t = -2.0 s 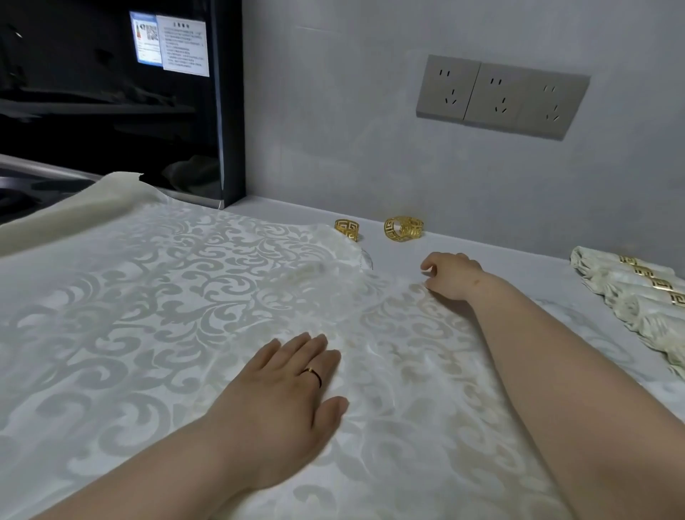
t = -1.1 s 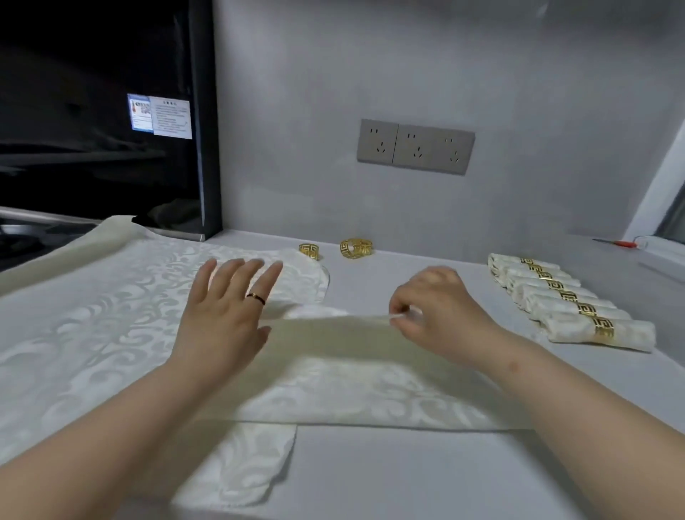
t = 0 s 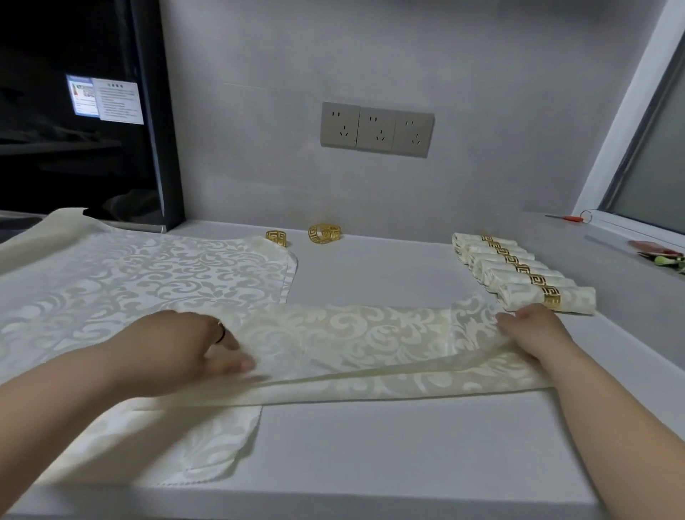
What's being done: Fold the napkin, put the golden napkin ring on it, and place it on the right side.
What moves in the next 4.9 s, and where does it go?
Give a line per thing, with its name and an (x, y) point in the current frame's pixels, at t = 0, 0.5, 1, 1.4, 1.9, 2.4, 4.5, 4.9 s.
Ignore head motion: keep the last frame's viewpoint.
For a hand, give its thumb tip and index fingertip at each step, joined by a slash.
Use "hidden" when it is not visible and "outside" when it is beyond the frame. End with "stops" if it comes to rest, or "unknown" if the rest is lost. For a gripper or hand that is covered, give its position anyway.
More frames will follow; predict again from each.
cream damask napkin: (342, 352) (362, 357) (362, 359) (325, 350) (291, 353) (312, 346) (271, 354) (348, 344)
left hand: (257, 357)/(245, 345) (343, 347)/(325, 312) (330, 346)/(325, 309) (269, 393)/(288, 326) (210, 404)/(250, 326) (281, 328)/(275, 300) (166, 254)/(156, 268) (362, 248)/(365, 267)
right hand: (496, 313)/(508, 328) (495, 333)/(508, 341) (505, 321)/(517, 333) (326, 363)/(323, 347) (309, 374)/(312, 392) (291, 364)/(287, 374) (280, 372)/(256, 352) (353, 244)/(347, 258)

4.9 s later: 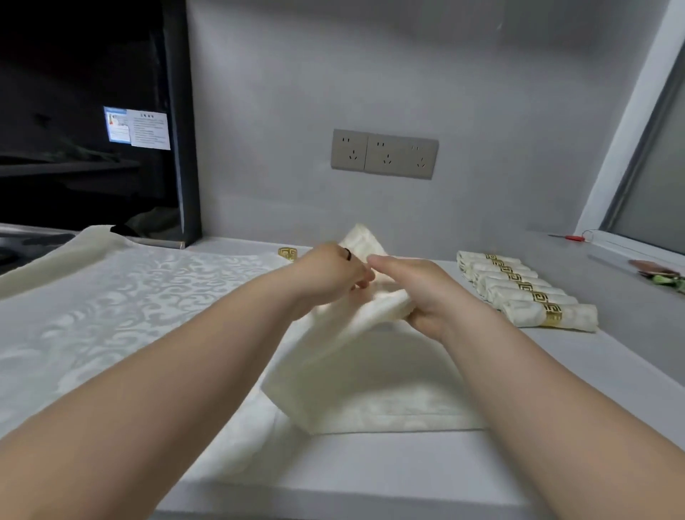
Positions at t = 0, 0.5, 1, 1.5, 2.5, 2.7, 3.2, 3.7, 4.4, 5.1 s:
cream damask napkin: (359, 354) (415, 373) (412, 377) (404, 378) (395, 387) (402, 378) (384, 360) (380, 365) (343, 408) (357, 400)
left hand: (372, 265)/(374, 282) (391, 361)/(389, 335) (392, 400)/(390, 362) (389, 408)/(381, 362) (369, 399)/(353, 340) (417, 433)/(403, 395) (301, 357)/(310, 364) (347, 414)/(341, 430) (289, 472)/(312, 458) (308, 407)/(280, 435)
right hand: (363, 261)/(358, 274) (465, 345)/(457, 337) (477, 365)/(486, 371) (407, 382)/(409, 353) (423, 343)/(427, 326) (432, 343)/(435, 326) (450, 372)/(445, 359) (428, 411)/(424, 391) (408, 473)/(392, 470) (422, 410)/(425, 417)

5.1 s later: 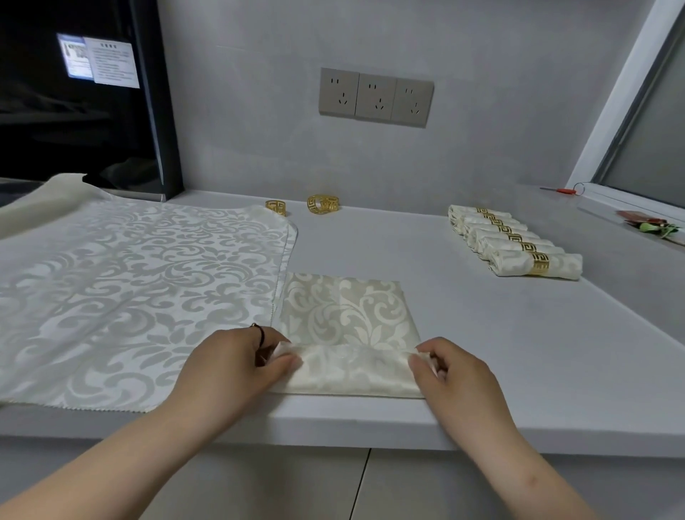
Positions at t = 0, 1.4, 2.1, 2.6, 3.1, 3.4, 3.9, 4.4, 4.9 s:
cream damask napkin: (348, 338) (350, 327) (347, 314) (353, 311) (361, 336) (356, 329) (359, 326) (348, 329) (361, 323)
left hand: (299, 345)/(271, 369) (292, 361)/(308, 348) (301, 307)/(297, 287) (292, 336)/(303, 322) (312, 340)/(315, 317) (302, 297)/(303, 279) (328, 339)/(328, 313) (320, 307)/(317, 294) (357, 322)/(364, 290)
right hand: (411, 346)/(413, 352) (405, 359)/(398, 358) (396, 320)/(410, 307) (398, 337)/(392, 310) (419, 344)/(420, 345) (407, 318)/(423, 298) (404, 333)/(391, 305) (392, 317)/(389, 315) (385, 315)/(392, 307)

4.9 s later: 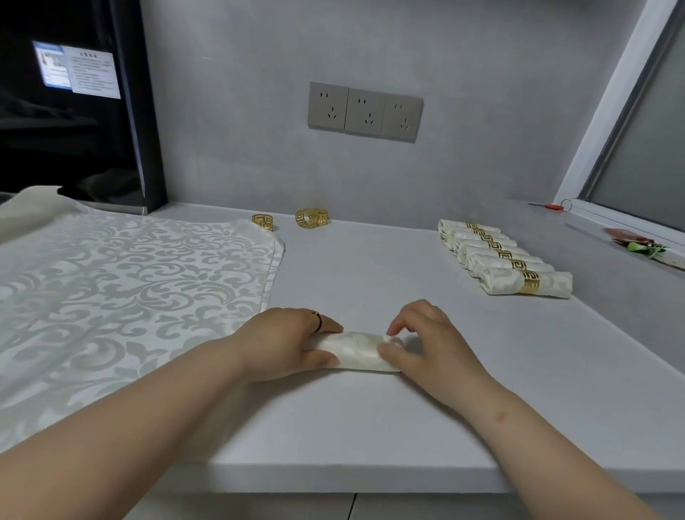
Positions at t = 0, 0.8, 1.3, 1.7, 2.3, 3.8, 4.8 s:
cream damask napkin: (348, 351) (343, 347) (366, 343) (302, 293) (265, 288) (309, 289) (319, 299)
golden napkin ring: (307, 219) (307, 219) (307, 219) (307, 219) (304, 214) (383, 297) (376, 289)
left hand: (344, 350)/(352, 315) (351, 354)/(352, 312) (384, 342)/(371, 324) (320, 274)/(311, 272) (279, 263)/(270, 263) (330, 282)/(322, 269) (341, 292)/(319, 290)
right hand: (373, 342)/(380, 333) (379, 351)/(376, 349) (376, 338)/(371, 333) (367, 283)/(365, 278) (316, 227)/(301, 215) (382, 284)/(399, 302) (367, 295)/(374, 279)

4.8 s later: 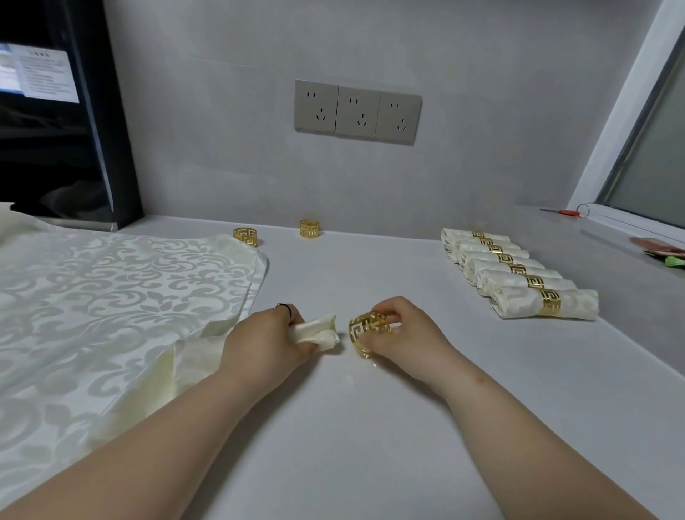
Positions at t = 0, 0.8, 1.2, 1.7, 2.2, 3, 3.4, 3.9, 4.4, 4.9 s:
cream damask napkin: (300, 338) (284, 357) (300, 350) (304, 344) (312, 338) (323, 354) (342, 350) (328, 342) (334, 347) (338, 355)
golden napkin ring: (367, 332) (339, 332) (340, 331) (335, 341) (334, 337) (337, 351) (333, 353) (322, 347) (312, 354) (318, 361)
left hand: (328, 328)/(299, 328) (326, 329)/(327, 344) (323, 318)/(325, 315) (322, 372)/(329, 326) (328, 342)/(320, 306) (350, 353)/(343, 325) (344, 372)/(339, 330) (340, 365)/(326, 326) (325, 369)/(324, 332) (328, 370)/(330, 332)
right hand: (358, 331)/(367, 310) (333, 349)/(343, 314) (333, 346)/(345, 313) (329, 356)/(336, 323) (325, 353)/(334, 312) (342, 342)/(348, 344) (349, 333)/(357, 338) (335, 348)/(343, 352) (357, 346)/(365, 337) (363, 352)/(356, 341)

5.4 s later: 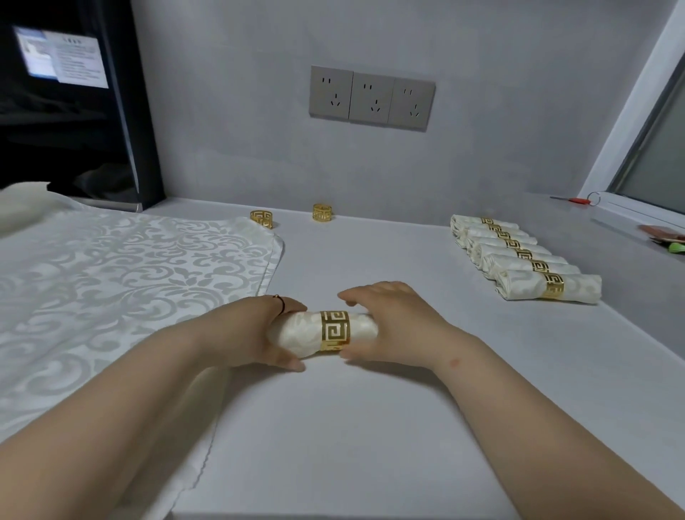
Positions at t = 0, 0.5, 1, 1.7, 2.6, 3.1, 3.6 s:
cream damask napkin: (321, 332) (321, 344) (354, 347) (550, 300) (590, 301) (582, 301) (597, 316)
golden napkin ring: (335, 330) (350, 341) (359, 344) (544, 300) (592, 301) (591, 302) (600, 315)
left hand: (309, 361)/(316, 304) (304, 367)/(305, 301) (285, 359)/(297, 323) (456, 316)/(456, 298) (522, 295)/(516, 284) (482, 301)/(482, 289) outside/(130, 380)
right hand: (333, 347)/(328, 286) (335, 353)/(331, 305) (407, 358)/(408, 317) (560, 290)/(559, 283) (602, 314)/(598, 288) (598, 313)/(594, 286) (328, 359)/(319, 337)

